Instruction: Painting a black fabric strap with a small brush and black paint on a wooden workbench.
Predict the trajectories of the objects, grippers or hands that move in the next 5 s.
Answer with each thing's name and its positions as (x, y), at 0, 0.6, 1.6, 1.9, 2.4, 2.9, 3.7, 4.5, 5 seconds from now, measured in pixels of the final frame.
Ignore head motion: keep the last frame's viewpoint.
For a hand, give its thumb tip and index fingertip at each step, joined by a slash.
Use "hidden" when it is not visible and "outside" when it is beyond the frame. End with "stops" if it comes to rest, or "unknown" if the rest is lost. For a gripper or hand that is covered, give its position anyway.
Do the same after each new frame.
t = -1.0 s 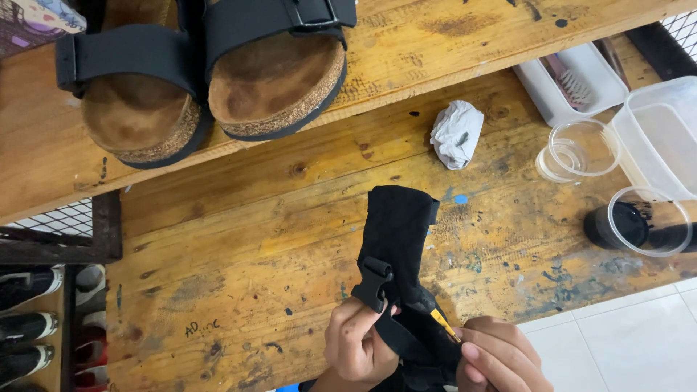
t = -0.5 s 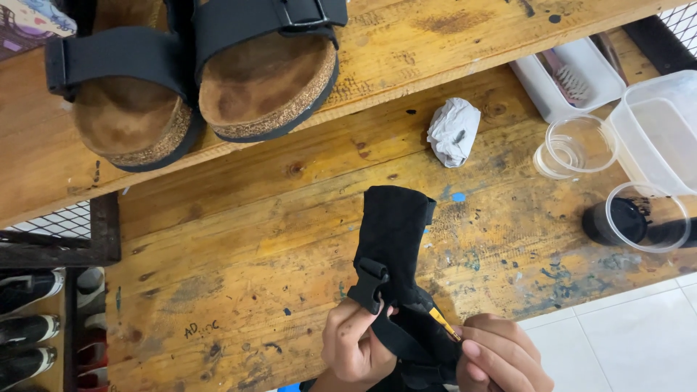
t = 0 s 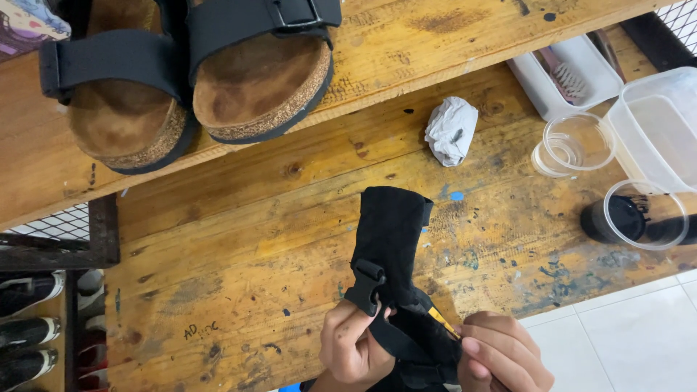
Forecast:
small paintbrush with gold ferrule: (453, 333) (452, 330) (451, 339) (452, 337) (453, 337) (446, 347) (452, 352) (462, 340) (459, 346)
left hand: (375, 304)/(375, 307) (376, 305)/(375, 308) (374, 305)/(375, 307) (377, 305)/(375, 308) (379, 306)/(377, 307) (378, 309)/(379, 309) (376, 314)/(380, 311) (382, 311)/(377, 315) (388, 314)/(373, 318)
right hand: (477, 358)/(466, 339) (479, 352)/(467, 337) (476, 359)/(463, 345) (480, 357)/(466, 341) (481, 362)/(465, 345) (454, 370)/(449, 353) (464, 372)/(455, 358) (489, 361)/(474, 345) (484, 372)/(466, 353)

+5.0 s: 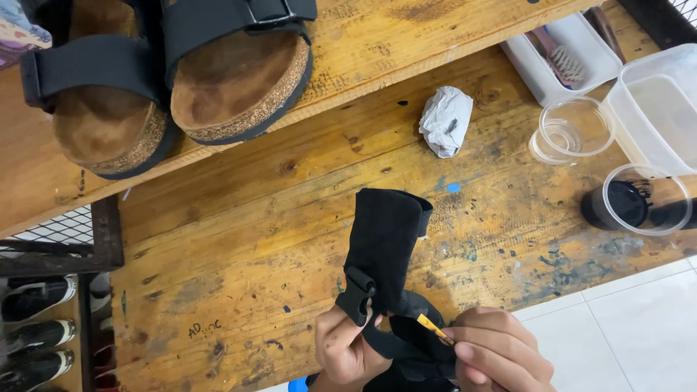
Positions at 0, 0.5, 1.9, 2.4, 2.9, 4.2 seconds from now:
black fabric strap with buckle: (388, 293) (387, 294) hidden hidden (383, 276) (365, 309)
small paintbrush with gold ferrule: (446, 339) (457, 336) outside (686, 215) outside (429, 349)
right hand: (471, 365)/(455, 345) (486, 357)/(471, 342) (671, 211)/(675, 212) (654, 205)/(649, 199) (690, 208)/(693, 201) (434, 371)/(433, 356)

